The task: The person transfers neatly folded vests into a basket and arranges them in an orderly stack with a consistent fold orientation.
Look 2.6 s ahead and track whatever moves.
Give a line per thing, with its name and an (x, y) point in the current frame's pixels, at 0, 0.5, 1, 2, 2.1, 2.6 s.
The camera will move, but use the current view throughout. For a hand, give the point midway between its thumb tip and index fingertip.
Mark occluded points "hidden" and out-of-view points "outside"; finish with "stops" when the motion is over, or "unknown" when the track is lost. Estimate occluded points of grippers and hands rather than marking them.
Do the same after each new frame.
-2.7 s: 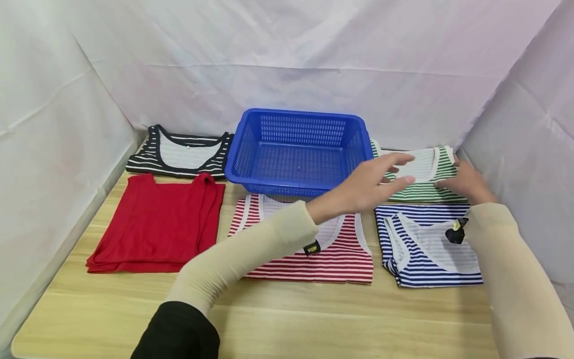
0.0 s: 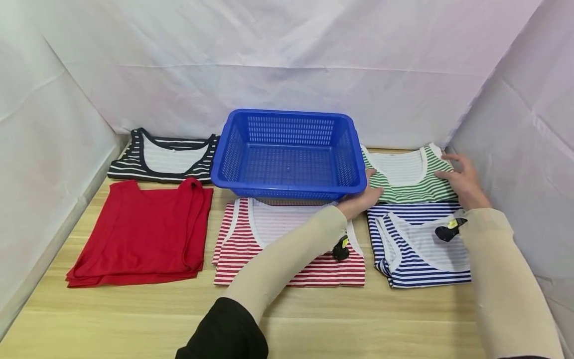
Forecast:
green and white striped vest: (409, 176) (410, 174) (423, 161) (406, 130) (397, 126) (344, 120)
left hand: (381, 178) (381, 178) (397, 169) (369, 140) (359, 137) (301, 121)

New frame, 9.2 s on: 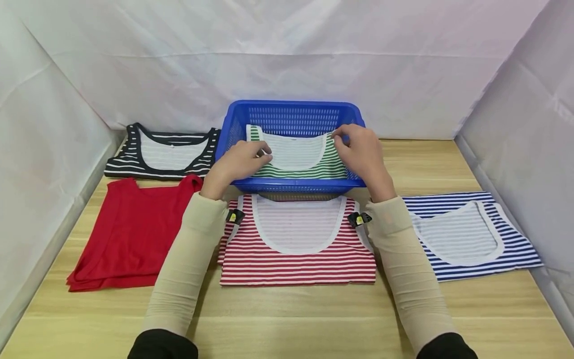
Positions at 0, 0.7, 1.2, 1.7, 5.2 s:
left hand: (271, 154) (291, 151) (317, 162) (357, 186) (397, 213)
right hand: (336, 135) (349, 127) (377, 145) (434, 161) unknown

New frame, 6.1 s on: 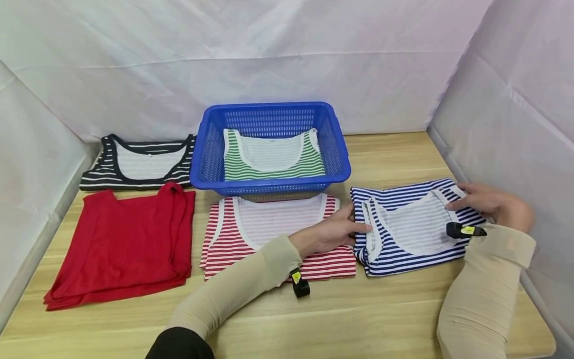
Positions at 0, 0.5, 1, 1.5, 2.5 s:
blue and white striped vest: (420, 227) (422, 222) (425, 202) (409, 180) (355, 143)
left hand: (373, 216) (373, 213) (372, 193) (354, 167) (281, 124)
right hand: (451, 198) (456, 186) (464, 168) (456, 149) (427, 116)

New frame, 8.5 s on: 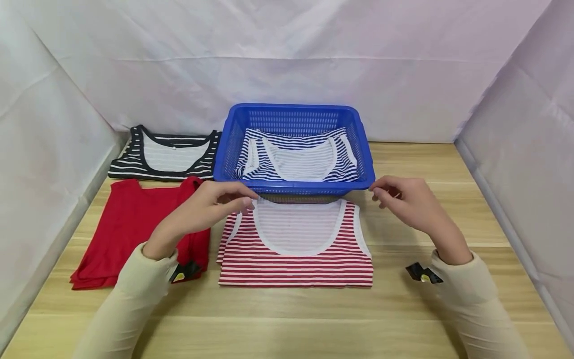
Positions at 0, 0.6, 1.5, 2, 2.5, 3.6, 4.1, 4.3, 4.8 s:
left hand: (251, 202) (237, 210) (252, 217) (249, 215) (242, 216) (259, 232) stops
right hand: (373, 194) (356, 219) (350, 219) (351, 213) (349, 228) (345, 236) (343, 240) (342, 238) (347, 236)

